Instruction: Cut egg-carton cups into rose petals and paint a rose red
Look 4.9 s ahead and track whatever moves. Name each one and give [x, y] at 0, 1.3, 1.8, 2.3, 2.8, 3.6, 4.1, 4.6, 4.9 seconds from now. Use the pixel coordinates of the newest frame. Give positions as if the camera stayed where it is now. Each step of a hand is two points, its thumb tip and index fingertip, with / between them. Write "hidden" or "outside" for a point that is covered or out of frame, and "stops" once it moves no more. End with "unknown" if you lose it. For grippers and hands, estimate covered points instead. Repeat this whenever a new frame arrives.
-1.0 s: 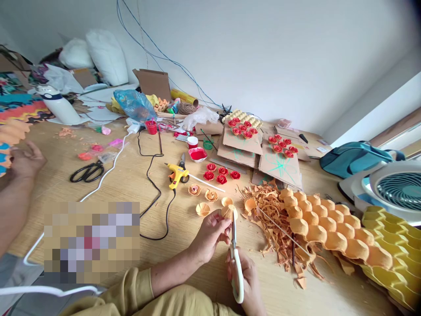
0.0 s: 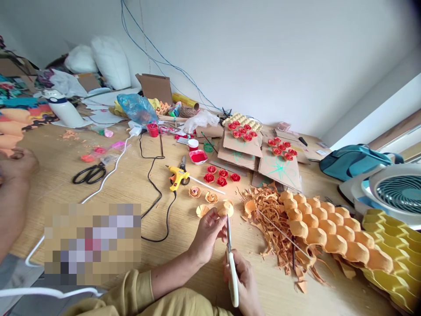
orange egg-carton cup: [226, 209] [229, 215] [229, 216] [228, 216] [228, 216] [229, 213] [229, 215] stops
left hand: [230, 216]/[224, 221] [232, 222]/[228, 223] [233, 222]/[228, 222] [237, 226]/[232, 223] [239, 228]/[231, 225] [229, 217]/[227, 219] [233, 222]/[227, 223] stops

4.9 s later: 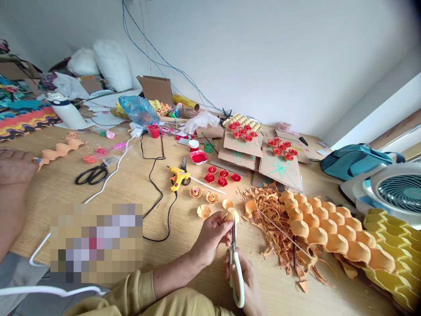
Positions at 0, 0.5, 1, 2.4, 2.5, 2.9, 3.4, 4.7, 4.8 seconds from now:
left hand: [235, 222]/[231, 224] [235, 223]/[230, 224] [238, 226]/[230, 223] [226, 220]/[229, 221] [231, 224]/[230, 224] [232, 223]/[228, 223] [233, 225]/[229, 224] [239, 232]/[232, 227] [239, 232]/[231, 228]
right hand: [231, 262]/[224, 268] [230, 261]/[228, 271] [229, 261]/[231, 274] [228, 263]/[229, 271] stops

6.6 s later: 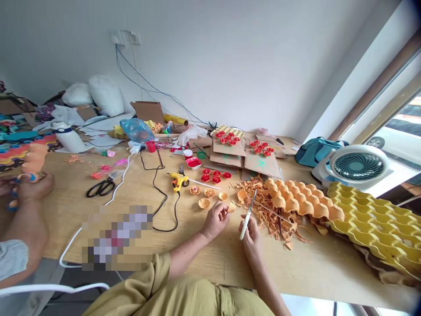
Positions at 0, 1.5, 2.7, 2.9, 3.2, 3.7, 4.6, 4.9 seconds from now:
white-handled scissors: [248, 217] [247, 220] [246, 214] [243, 197] [242, 200] [245, 196] stops
orange egg-carton cup: [231, 207] [235, 213] [231, 212] [232, 215] [233, 215] [211, 193] [203, 202] [203, 202]
left hand: [229, 214]/[228, 215] [231, 219]/[230, 218] [229, 216]/[232, 218] [230, 219]/[230, 220] [231, 221]/[231, 222] [208, 201]/[211, 201] [228, 205]/[228, 201] [227, 197]/[227, 198]
right hand: [243, 221]/[241, 218] [242, 227]/[245, 225] [242, 219]/[243, 219] [242, 204]/[242, 202] [241, 208]/[242, 206] [245, 205]/[246, 206] stops

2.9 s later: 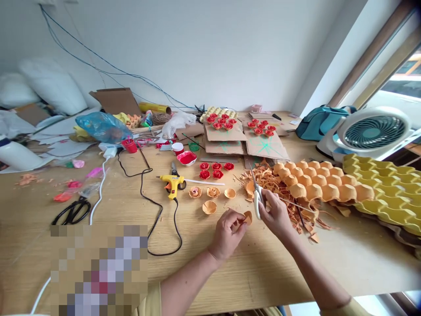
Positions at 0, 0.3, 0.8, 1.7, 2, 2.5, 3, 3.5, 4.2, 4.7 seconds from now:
white-handled scissors: [257, 193] [255, 196] [259, 192] [259, 194] [260, 193] [246, 206] [244, 207] [243, 208] stops
orange egg-carton cup: [247, 218] [249, 218] [219, 195] [213, 207] stops
orange egg-carton cup: [230, 193] [230, 193] [230, 193] [233, 195] [233, 192] [228, 193] [230, 198] [233, 201] stops
left hand: [246, 223]/[246, 225] [247, 226]/[248, 227] [215, 206]/[218, 205] [238, 204]/[237, 199] [237, 196]/[236, 197] [230, 195]/[226, 195] [233, 198]/[228, 200] [235, 201]/[233, 199] [239, 204]/[235, 203] [238, 205]/[236, 204]
right hand: [257, 202]/[257, 200] [256, 206]/[256, 204] [261, 203]/[262, 204] [261, 206]/[262, 207] [262, 205]/[262, 204] [248, 214]/[254, 217] [248, 218]/[251, 212] [247, 217]/[249, 211] [247, 219]/[249, 212] [248, 223]/[253, 219]

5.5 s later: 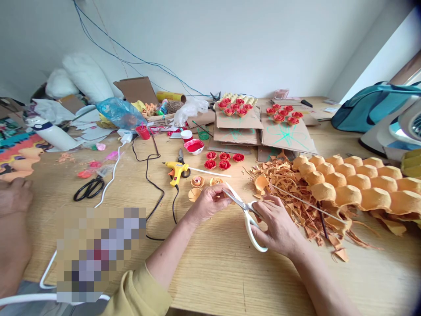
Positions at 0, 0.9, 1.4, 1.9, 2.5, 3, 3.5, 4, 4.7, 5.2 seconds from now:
white-handled scissors: [247, 210] [265, 196] [261, 194] [269, 190] [267, 193] [248, 206] [247, 208] [248, 210] stops
orange egg-carton cup: [232, 195] [236, 201] [243, 217] [245, 208] [242, 199] [228, 186] [228, 187] [230, 191] stops
left hand: [235, 201]/[235, 200] [235, 200]/[233, 201] [246, 215]/[248, 196] [249, 218]/[249, 195] [247, 208]/[243, 192] [232, 193]/[226, 178] [233, 194]/[228, 180] [236, 197]/[232, 185] [240, 199]/[233, 188] [240, 199]/[231, 185]
right hand: [250, 222]/[256, 223] [260, 203]/[257, 207] [253, 215]/[250, 202] [253, 208]/[256, 197] [248, 209]/[254, 202] [244, 216]/[250, 218] [246, 217]/[249, 215] [245, 220]/[250, 220] stops

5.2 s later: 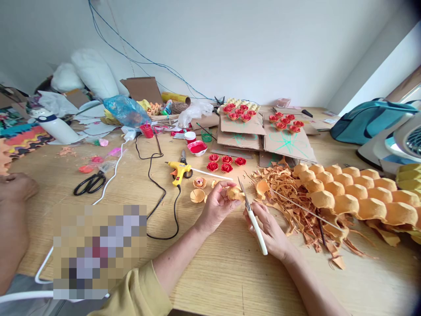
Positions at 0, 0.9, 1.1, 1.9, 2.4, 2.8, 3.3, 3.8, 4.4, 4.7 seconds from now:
white-handled scissors: [251, 214] [249, 213] [249, 214] [265, 194] [259, 199] [263, 198] [263, 197] [260, 199] [245, 207] [245, 205]
orange egg-carton cup: [236, 194] [232, 190] [232, 189] [242, 199] [243, 212] [244, 209] [245, 209] [238, 199] [231, 194] [232, 195]
left hand: [243, 202]/[235, 187] [237, 195]/[230, 183] [236, 195]/[231, 182] [244, 204]/[238, 192] [245, 205]/[243, 203] [244, 204]/[247, 201] [247, 207]/[242, 209] [237, 196]/[234, 196] [235, 192]/[234, 193] [234, 192]/[233, 193]
right hand: [246, 223]/[250, 226] [247, 221]/[250, 227] [247, 220]/[251, 227] [251, 211]/[253, 203] [246, 216]/[249, 208] [248, 213]/[252, 209] [250, 211]/[253, 204] [253, 210]/[253, 209] [246, 219]/[251, 218] [244, 219]/[251, 215]

